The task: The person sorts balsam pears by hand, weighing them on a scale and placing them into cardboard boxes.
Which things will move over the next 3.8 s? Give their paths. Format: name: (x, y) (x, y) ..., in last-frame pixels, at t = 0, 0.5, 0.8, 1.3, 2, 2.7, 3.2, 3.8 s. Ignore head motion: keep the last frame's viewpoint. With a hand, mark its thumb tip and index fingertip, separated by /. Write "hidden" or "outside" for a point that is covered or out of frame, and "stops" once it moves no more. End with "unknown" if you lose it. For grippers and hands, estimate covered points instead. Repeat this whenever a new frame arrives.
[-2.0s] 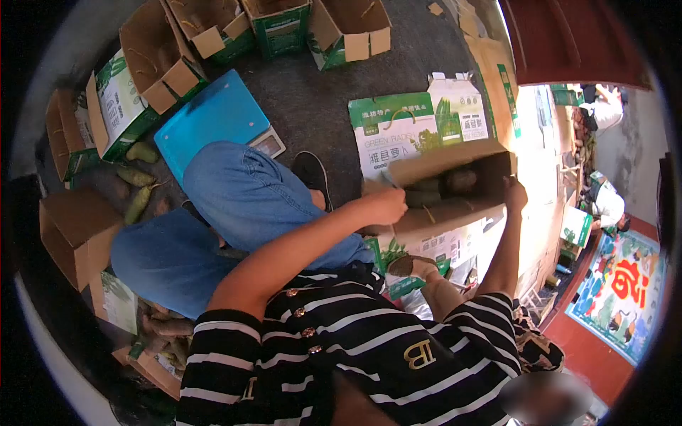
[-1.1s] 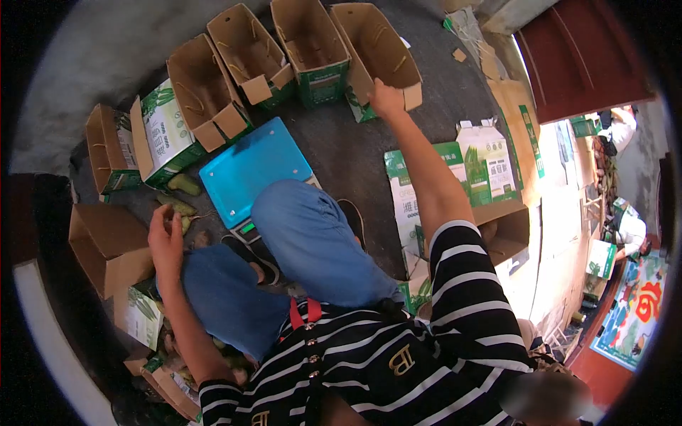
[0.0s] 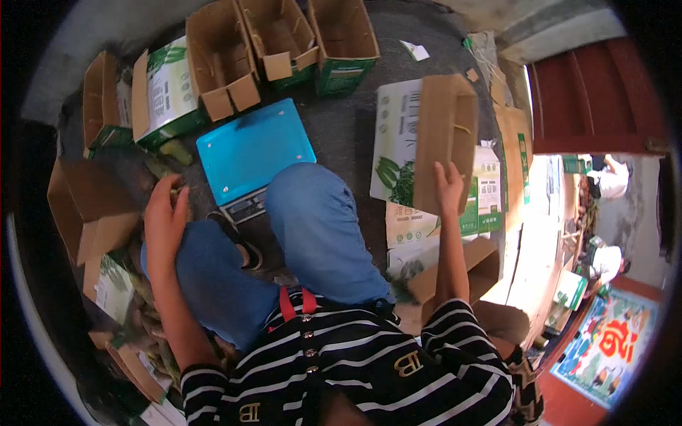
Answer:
open cardboard box with yellow handles: (426, 144) (252, 99) (203, 145) (185, 174) (156, 218) (159, 220) (192, 177) (192, 171)
left hand: (184, 190)/(177, 177) (204, 210)/(194, 201) (201, 218)/(191, 209) (194, 211)/(182, 203) (180, 204)/(179, 196) (179, 190)/(174, 183) (146, 278)/(140, 275) (205, 369)/(204, 380)
right hand: (436, 165)/(442, 160) (355, 136)/(348, 123) (267, 153)/(262, 142) (309, 133)/(302, 141) (339, 179)/(334, 191) (239, 167)/(243, 155) (264, 179)/(249, 165) (256, 170)/(252, 162)

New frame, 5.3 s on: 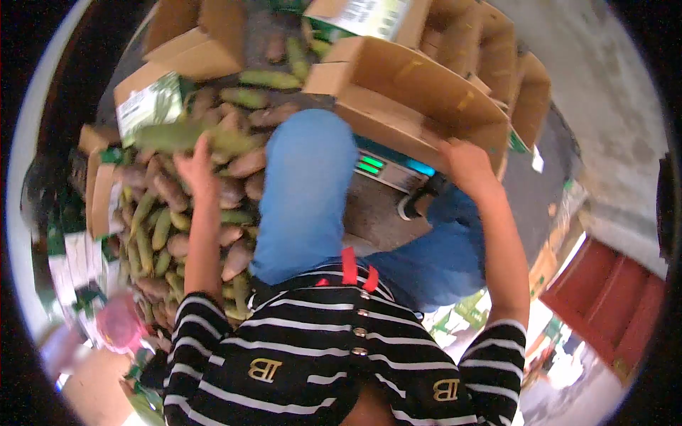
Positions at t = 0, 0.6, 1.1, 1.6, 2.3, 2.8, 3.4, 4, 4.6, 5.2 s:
open cardboard box with yellow handles: (416, 106) (406, 100) (398, 103) (394, 100) (395, 102) (397, 105) (399, 102) (421, 111) (466, 135) (449, 129)
long green radish: (194, 138) (443, 113) hidden hidden hidden hidden hidden (367, 105) stops
brown radish: hidden hidden hidden hidden hidden hidden (189, 303) (188, 229) (407, 111) (412, 115)
left hand: (203, 133)/(190, 131) (412, 121)/(424, 102) (437, 111)/(440, 103) (426, 106)/(428, 100) (430, 87)/(426, 88) (194, 165)/(187, 155) (193, 294)/(178, 300) (204, 237)/(181, 222) (429, 135)/(437, 100) (410, 148)/(411, 140)
right hand: (451, 158)/(444, 149) (445, 158)/(444, 153) (443, 161)/(439, 150) (443, 160)/(438, 148) (443, 159)/(438, 147) (441, 161)/(439, 149) (444, 157)/(439, 144) (443, 156)/(441, 148) (446, 157)/(441, 155) (542, 239)/(547, 235)

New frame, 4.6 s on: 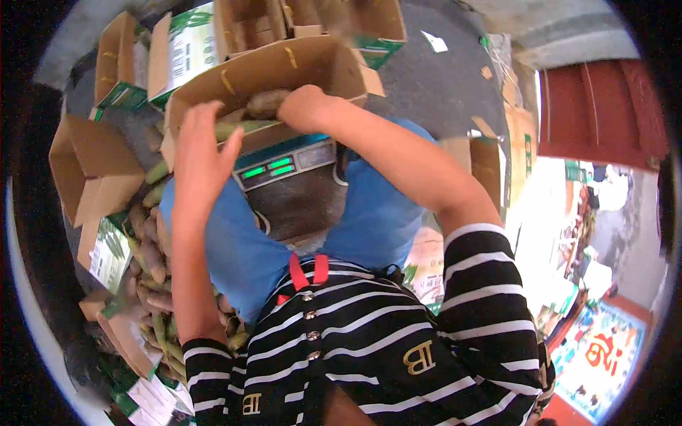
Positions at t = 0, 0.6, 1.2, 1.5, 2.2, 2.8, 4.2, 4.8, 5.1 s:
open cardboard box with yellow handles: (266, 98) (273, 99) (266, 95) (265, 93) (242, 110) (246, 98) (246, 104) (245, 98) (241, 99)
open cardboard box with green flap: (477, 170) (477, 170) (462, 132) (437, 40) (402, 26) stops
long brown radish: (246, 340) (246, 340) (246, 340) (246, 340) (246, 340) (246, 340) (174, 270) (256, 107) hidden
left hand: (234, 131)/(215, 102) (260, 141)/(255, 135) (259, 143)/(253, 133) (261, 144)/(253, 133) (268, 134)/(265, 133) (282, 138)/(281, 131) (190, 284)/(172, 271) (242, 117)/(227, 101) (241, 147)/(237, 138)
right hand: (296, 121)/(295, 122) (466, 108)/(469, 100) (469, 165)/(474, 166) (447, 68)/(456, 63) (352, 84)/(341, 66) (307, 125)/(301, 115) (291, 124)/(289, 116) stops

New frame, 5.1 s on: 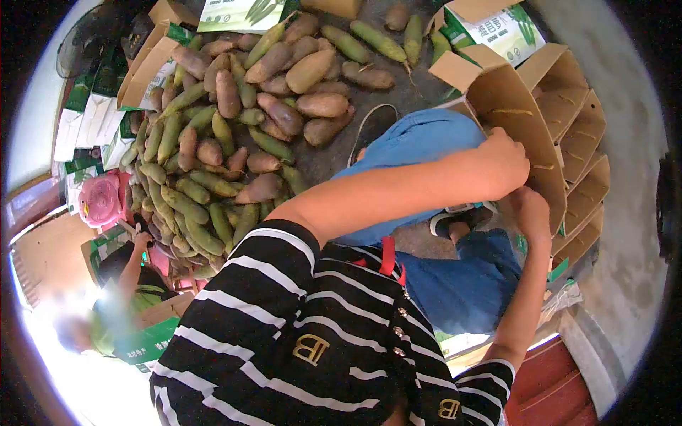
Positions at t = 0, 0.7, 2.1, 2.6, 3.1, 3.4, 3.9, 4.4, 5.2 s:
plump brown radish: (210, 152) (210, 152) (208, 151) (210, 152) (284, 121) (436, 53) (515, 159) stops
left hand: (506, 178)/(508, 168) (444, 91)/(443, 70) (217, 150)/(210, 161) (219, 152)/(222, 157) (272, 125)/(283, 130) (424, 78)/(417, 60) (460, 89)/(458, 69) (312, 147)/(306, 134) (191, 202)/(176, 208)

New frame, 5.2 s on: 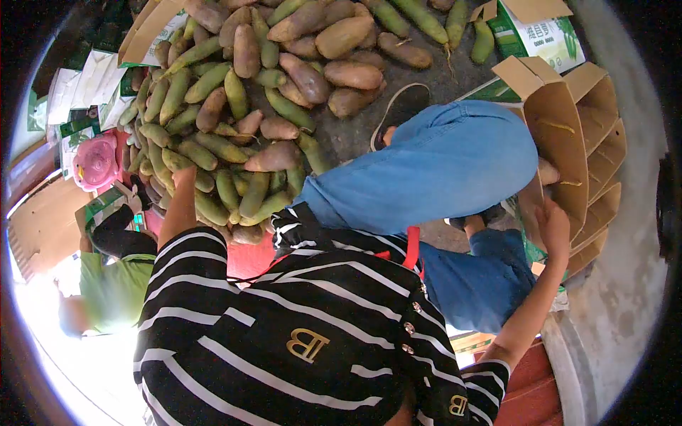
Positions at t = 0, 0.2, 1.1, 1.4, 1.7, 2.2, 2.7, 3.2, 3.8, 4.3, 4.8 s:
green radish: (177, 162) (179, 163) (233, 93) (487, 63) (534, 114) (534, 114) (534, 114) (538, 94) (535, 131) stops
left hand: (194, 166)/(177, 171) (199, 164)/(185, 174) (247, 96)/(238, 107) (504, 100)/(530, 63) (557, 129)/(576, 109) (348, 121)/(353, 114) (309, 140)/(308, 129) (315, 142)/(316, 132) (313, 138)/(313, 130) (245, 133)/(240, 125) (207, 144)/(206, 152)
right hand: (537, 210)/(541, 193) (539, 211)/(541, 198) (535, 208)/(538, 201) (538, 207)/(537, 207) (536, 208)/(538, 205) (537, 212)/(541, 206) (545, 200)/(552, 192) (537, 99)/(554, 94) (559, 159)/(568, 158) (551, 218)/(556, 206) (549, 214)/(555, 205)

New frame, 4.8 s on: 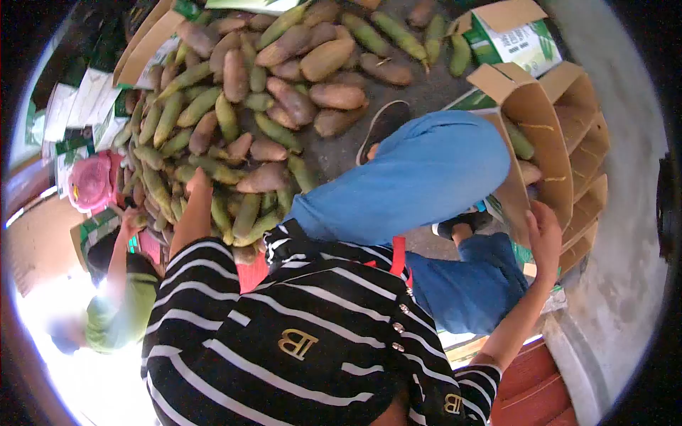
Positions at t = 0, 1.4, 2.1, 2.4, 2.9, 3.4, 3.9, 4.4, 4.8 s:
open cardboard box with yellow handles: (535, 154) (534, 173) (538, 174) (534, 173) (531, 174) (533, 168) (529, 160) (532, 168) (533, 166)
green radish: (188, 174) (536, 105) (512, 165) stops
green radish with thin root: (217, 169) (217, 169) (217, 169) (217, 169) (217, 169) (217, 169) (237, 149) (239, 141) (449, 77)
left hand: (200, 167)/(198, 175) (557, 131)/(565, 90) (564, 139)/(574, 120) (529, 140)/(537, 117) (397, 99)/(396, 81) (277, 148)/(271, 138) (220, 145)/(213, 141) (246, 140)/(239, 149) (359, 77)/(350, 63)
right hand: (531, 212)/(537, 203) (527, 214)/(527, 208) (527, 215)/(527, 213) (534, 209)/(536, 212) (535, 213)/(536, 214) (528, 216)/(532, 217) stops

